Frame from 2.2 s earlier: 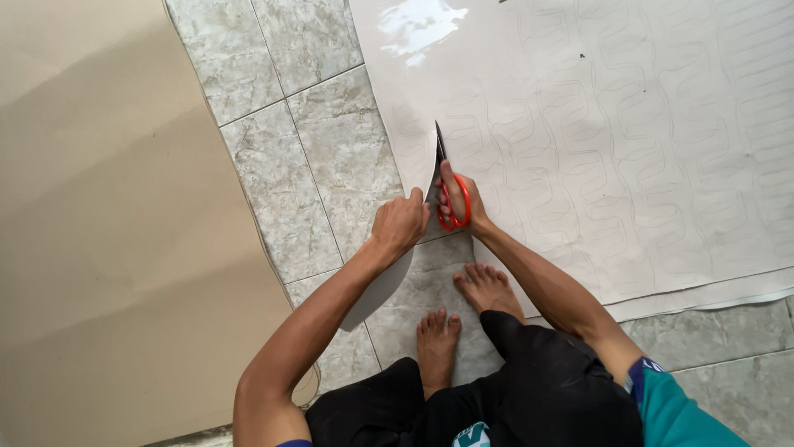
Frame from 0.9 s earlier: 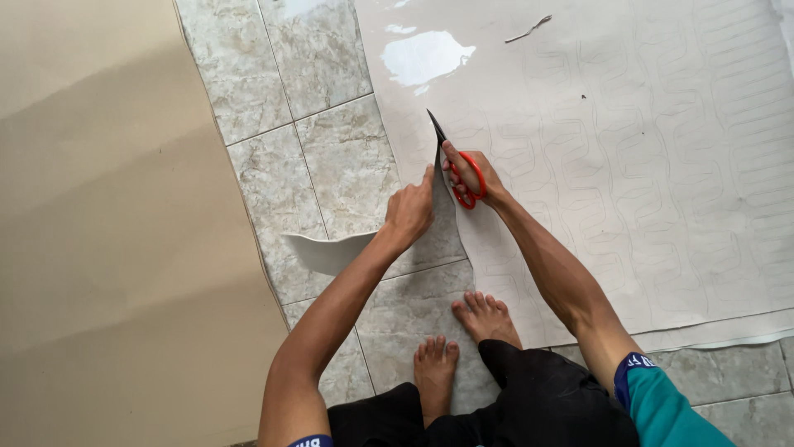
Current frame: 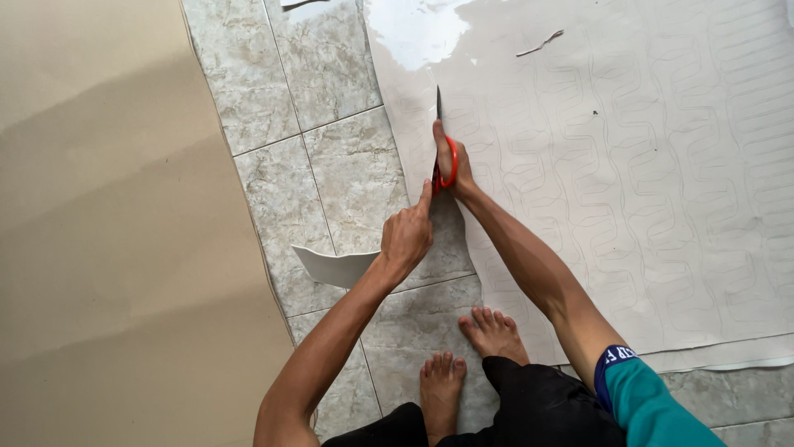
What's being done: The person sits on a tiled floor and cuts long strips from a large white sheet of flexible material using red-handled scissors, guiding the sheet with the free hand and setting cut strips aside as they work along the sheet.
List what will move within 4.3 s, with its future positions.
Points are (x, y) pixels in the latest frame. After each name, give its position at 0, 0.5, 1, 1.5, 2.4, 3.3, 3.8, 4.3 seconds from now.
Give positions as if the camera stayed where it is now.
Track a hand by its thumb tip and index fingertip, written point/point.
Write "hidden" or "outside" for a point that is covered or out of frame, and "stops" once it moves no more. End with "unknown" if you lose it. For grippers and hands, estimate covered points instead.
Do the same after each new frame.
red-handled scissors: (440, 142) (456, 110) (459, 102) (452, 81) (447, 17) outside outside outside
long wavy white strip: (416, 168) (425, 145) (425, 143) (428, 134) (419, 89) (392, 13) outside outside
left hand: (423, 221)/(424, 180) (432, 219)/(431, 175) (430, 223)/(430, 179) (434, 223)/(433, 177) (401, 209)/(396, 164) (415, 52)/(408, 12) (390, 31)/outside (382, 7)/outside
right hand: (431, 104)/(435, 149) (451, 82)/(446, 121) (447, 80)/(456, 115) (436, 51)/(446, 96) outside/(436, 30) outside/(420, 4) outside outside

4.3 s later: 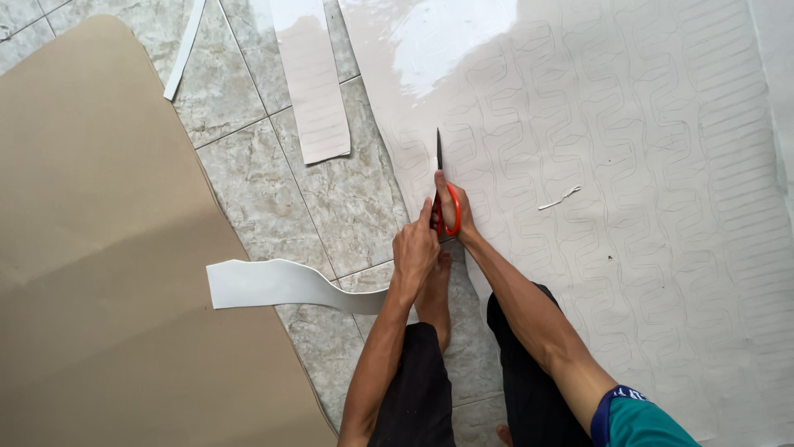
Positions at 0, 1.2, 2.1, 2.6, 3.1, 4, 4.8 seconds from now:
red-handled scissors: (442, 184) (436, 145) (414, 102) (416, 85) (440, 116) (408, 81) (399, 47)
long wavy white strip: (418, 209) (408, 203) (400, 196) (390, 198) (372, 189) (347, 182) (366, 196)
left hand: (428, 230)/(428, 200) (416, 235)/(413, 203) (405, 235)/(399, 204) (391, 234)/(385, 206) (415, 152)/(378, 98) (373, 95)/(367, 95) (382, 102)/(376, 103)
right hand: (441, 167)/(439, 201) (428, 132)/(438, 162) (408, 77)/(413, 117) (402, 58)/(410, 94) (427, 108)/(440, 135) (408, 53)/(398, 95) (390, 19)/(391, 62)

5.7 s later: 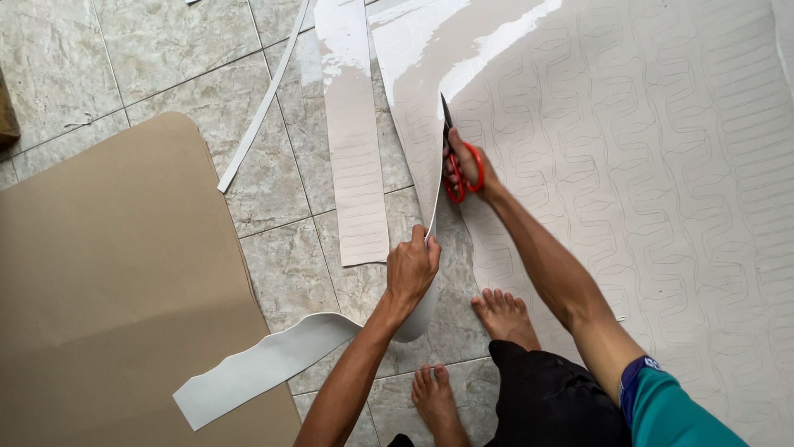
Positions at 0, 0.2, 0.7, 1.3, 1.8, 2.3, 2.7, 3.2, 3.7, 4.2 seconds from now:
red-handled scissors: (454, 149) (455, 142) (446, 132) (441, 109) (476, 120) (474, 122) (476, 100) (473, 96) (479, 120) (473, 122)
large white patterned sheet: (630, 255) (630, 255) (630, 255) (629, 218) (641, 191) (649, 202) (650, 210) (657, 199) (663, 201) (674, 202)
long wavy white strip: (416, 323) (414, 322) (419, 317) (440, 307) (470, 278) (489, 288) (496, 284) (494, 286) (493, 291) (499, 284)
left hand: (433, 237)/(426, 237) (430, 239)/(424, 239) (429, 241)/(423, 241) (437, 174)/(405, 134) (429, 66)/(423, 77) (432, 108)/(435, 109) (433, 113)/(437, 109) (419, 120)/(430, 117) (409, 118)/(428, 114) (412, 104)/(438, 108)
right hand: (447, 120)/(440, 153) (446, 114)/(445, 148) (431, 105)/(439, 142) (432, 79)/(436, 122) (472, 106)/(468, 143) (476, 109)/(469, 145) (486, 90)/(472, 126) (468, 97)/(471, 123) (482, 104)/(462, 133) (491, 99)/(449, 134)

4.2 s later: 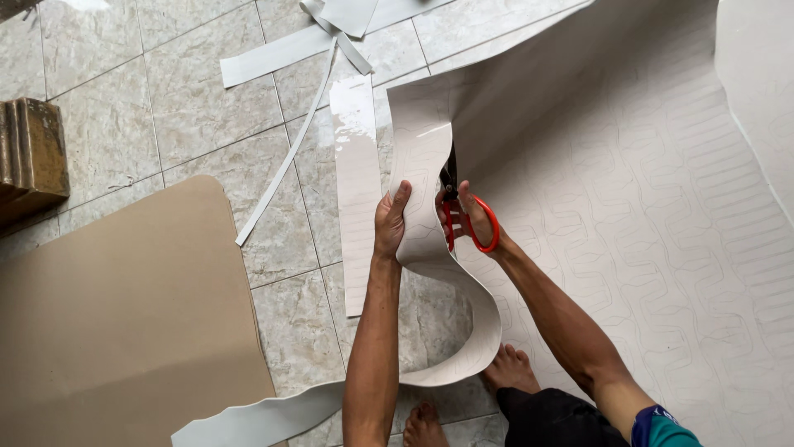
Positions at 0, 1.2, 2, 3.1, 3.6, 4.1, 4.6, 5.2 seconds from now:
red-handled scissors: (457, 199) (464, 170) (477, 78) (431, 284) outside outside outside outside
large white patterned sheet: (633, 273) (618, 393) stops
long wavy white strip: (481, 348) (497, 343) (379, 254) (370, 281) (302, 329) stops
small thin white scrap: (599, 390) (599, 390) (599, 390) (599, 390) (599, 390) (599, 390) (598, 440) hidden
left hand: (402, 185)/(425, 187) (413, 193)/(420, 192) (294, 441)/(281, 406) (357, 376)/(348, 364) outside outside outside outside
right hand: (470, 181)/(438, 208) (459, 163)/(447, 177) (435, 49)/(427, 53) (406, 311)/(429, 284) outside outside outside outside

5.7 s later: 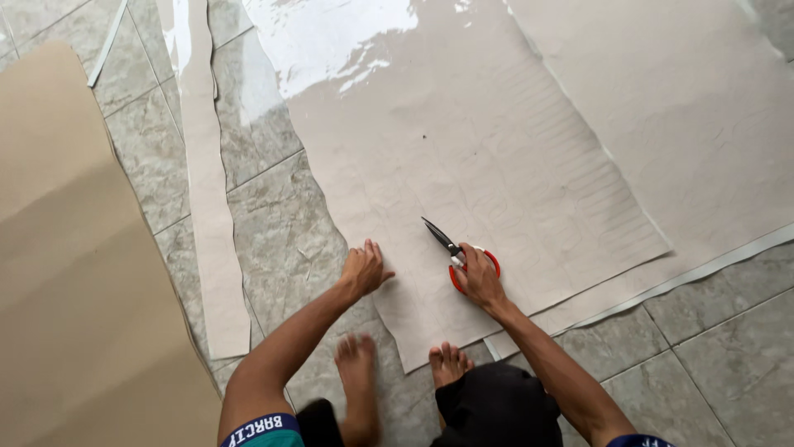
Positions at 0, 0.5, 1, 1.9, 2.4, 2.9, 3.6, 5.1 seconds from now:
red-handled scissors: (457, 255) (464, 227) (464, 227) (464, 227) (466, 226) (468, 226) (441, 281) (449, 372)
large white patterned sheet: (434, 137) (434, 137) (434, 137) (434, 137) (434, 137) (446, 115) (460, 142) (469, 130)
left hand: (395, 271)/(373, 247) (400, 119)/(383, 91) (396, 108)/(386, 84) (397, 108)/(386, 82) (368, 240)/(330, 239) (350, 207)/(347, 212) (394, 294)/(397, 294) (397, 307)/(403, 303)
right hand: (454, 264)/(460, 239) (427, 164)/(451, 140) (370, 36)/outside (425, 133)/(435, 122) (476, 251)/(483, 227) (462, 238)/(474, 222) (424, 283)/(433, 292) (432, 371)/(436, 387)

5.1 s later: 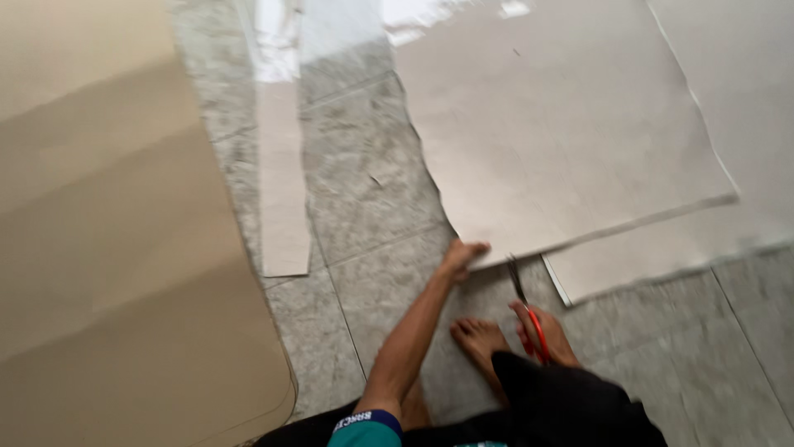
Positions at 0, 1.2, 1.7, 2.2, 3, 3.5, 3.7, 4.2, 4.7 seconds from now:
red-handled scissors: (526, 310) (520, 259) (527, 256) (513, 248) (501, 236) (502, 222) (505, 224) (498, 227) (489, 212)
large white patterned sheet: (546, 93) (533, 168) (531, 168) (533, 159) (540, 155) stops
left hand: (497, 236)/(497, 235) (483, 255)/(486, 247) (468, 233)/(469, 231) (467, 223)/(466, 219) (468, 236)/(466, 229) (463, 226)/(463, 224) (455, 214)/(458, 213) (454, 218)/(461, 221) (449, 210)/(457, 210)
right hand: (518, 303)/(516, 321) (518, 250)/(506, 277) (513, 254)/(519, 276) (502, 244)/(507, 268) (497, 227)/(486, 256) (493, 210)/(499, 241) (492, 217)/(499, 241) (485, 216)/(488, 242) (483, 197)/(480, 231)

